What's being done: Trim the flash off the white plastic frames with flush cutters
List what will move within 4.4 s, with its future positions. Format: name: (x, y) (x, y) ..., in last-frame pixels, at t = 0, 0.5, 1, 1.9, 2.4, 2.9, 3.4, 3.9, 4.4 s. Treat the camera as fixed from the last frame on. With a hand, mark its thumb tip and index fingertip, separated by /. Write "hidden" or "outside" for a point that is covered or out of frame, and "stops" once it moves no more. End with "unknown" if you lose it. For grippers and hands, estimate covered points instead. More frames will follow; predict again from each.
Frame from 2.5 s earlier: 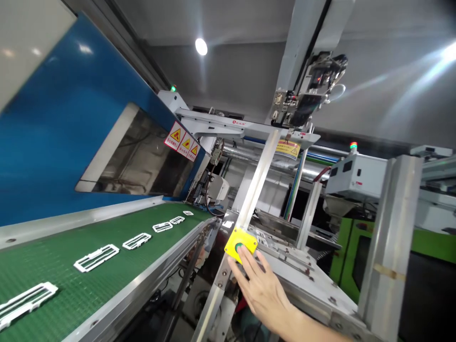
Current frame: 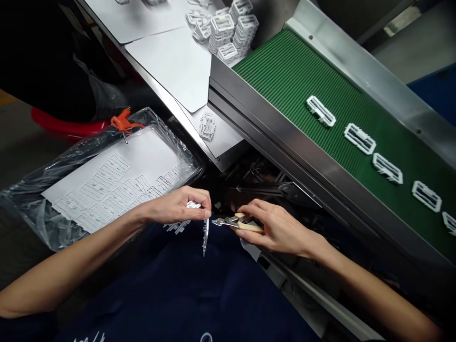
flush cutters with tan handles: (237, 222) (238, 222) (238, 220) (243, 208) (243, 216) (244, 209) (239, 206) (237, 212) (236, 216)
bunch of white plastic frames: (189, 217) (193, 220) (195, 219) (200, 217) (205, 214) (210, 219) (206, 220) (199, 221) (199, 224)
left hand: (212, 216)/(207, 221) (217, 221)/(211, 226) (219, 219)/(215, 224) (222, 214)/(214, 218) (228, 204)/(222, 212) (227, 203)/(235, 204) (216, 200)/(229, 201) (209, 200)/(223, 204) (209, 206)/(224, 208)
right hand: (241, 234)/(239, 216) (242, 233)/(238, 213) (241, 228)/(247, 217) (230, 232)/(232, 214) (225, 227)/(233, 221) (225, 215)/(233, 209) (221, 214)/(229, 207) (242, 221)/(241, 206) (241, 223)/(237, 211)

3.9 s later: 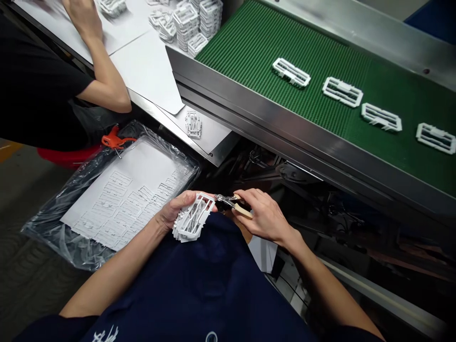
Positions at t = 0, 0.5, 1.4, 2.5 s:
flush cutters with tan handles: (232, 203) (231, 207) (240, 193) (234, 194)
bunch of white plastic frames: (192, 219) (192, 222) (193, 210) (199, 204)
left hand: (197, 196)/(215, 198) (198, 202)/(217, 201) (195, 189)/(210, 186) (193, 178)/(208, 177)
right hand: (238, 211)/(235, 197) (237, 214)/(232, 202) (232, 200)/(233, 203) (219, 208)/(223, 200)

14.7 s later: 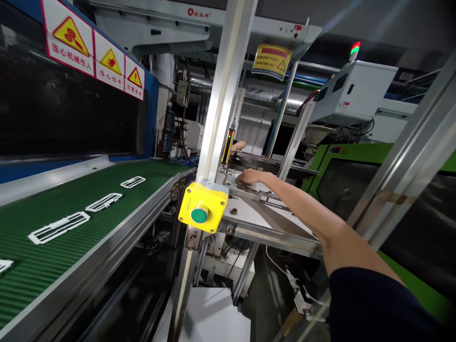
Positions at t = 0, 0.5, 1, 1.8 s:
right hand: (239, 184)/(241, 182) (249, 170)/(245, 167) unknown

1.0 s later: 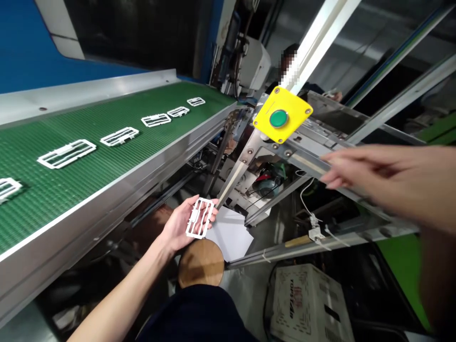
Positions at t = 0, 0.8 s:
single white plastic frame: (200, 218) (249, 226)
left hand: (201, 197)/(219, 199) (259, 208)/(256, 210)

